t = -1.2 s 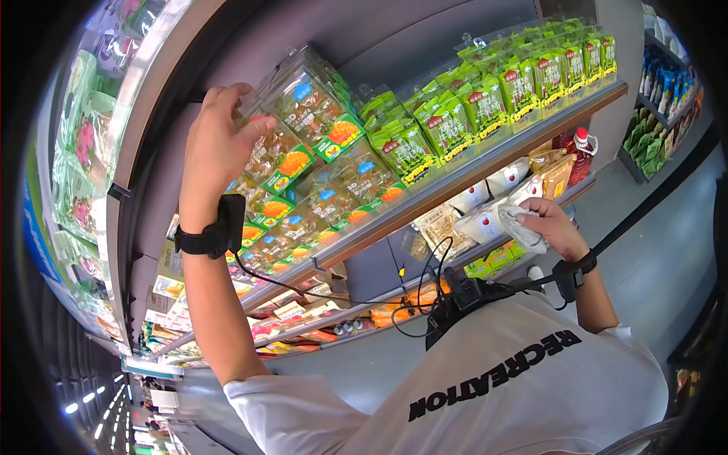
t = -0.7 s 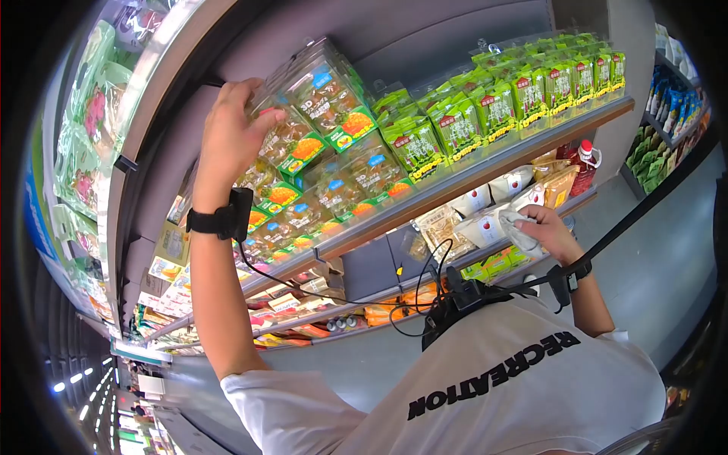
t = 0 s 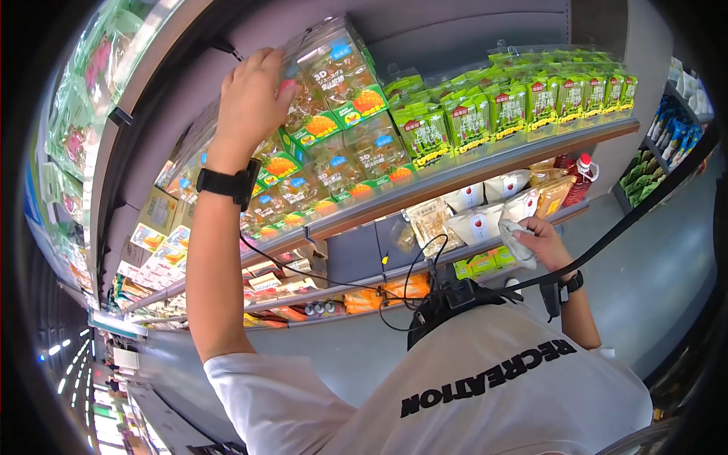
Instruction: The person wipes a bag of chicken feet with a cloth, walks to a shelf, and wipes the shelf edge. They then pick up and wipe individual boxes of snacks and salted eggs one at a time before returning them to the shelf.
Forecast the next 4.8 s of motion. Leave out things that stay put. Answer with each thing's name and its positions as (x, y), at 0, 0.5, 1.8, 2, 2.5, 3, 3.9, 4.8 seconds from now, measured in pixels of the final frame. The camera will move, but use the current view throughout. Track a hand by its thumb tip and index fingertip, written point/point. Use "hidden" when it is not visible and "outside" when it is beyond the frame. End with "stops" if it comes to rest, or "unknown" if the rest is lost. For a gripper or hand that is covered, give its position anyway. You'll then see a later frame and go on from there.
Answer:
white wiping cloth: (515, 241) (516, 237) (543, 374) (511, 366) (370, 354) (343, 240) (324, 221) (214, 270)
left hand: (288, 84)/(281, 53) (278, 247)/(258, 232) (378, 439)/(377, 439) (372, 445)/(372, 445) outside (333, 419)/(334, 417) (308, 386)/(311, 387) (296, 397)/(296, 397)
right hand: (515, 236)/(513, 233) (519, 231)/(514, 228) (549, 362)/(547, 359) (512, 360)/(512, 355) (369, 348)/(370, 345) (344, 240)/(347, 232) (330, 232)/(327, 222) (219, 277)/(215, 271)

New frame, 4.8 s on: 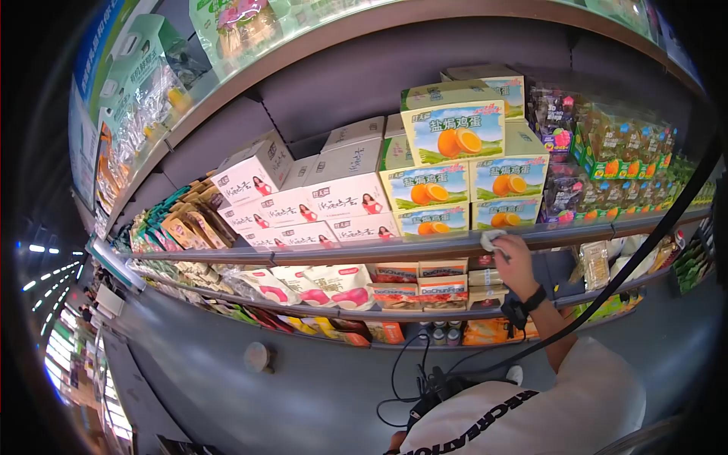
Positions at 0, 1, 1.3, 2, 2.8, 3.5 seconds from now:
white wiping cloth: (491, 240) (585, 230) (582, 232) (581, 231) (580, 231) (539, 226)
yellow-green salted egg box: (453, 125) (453, 125) (453, 125) (461, 123) (424, 122) (362, 311)
left hand: (409, 434)/(407, 433) (415, 337)/(395, 329) (469, 192)/(466, 146) (476, 156)/(497, 98) (501, 166)/(406, 107) (327, 358)/(324, 318)
right hand: (499, 251)/(497, 242) (589, 242)/(589, 235) (586, 243)/(586, 236) (584, 242)/(584, 235) (583, 243)/(583, 236) (542, 232)/(539, 224)

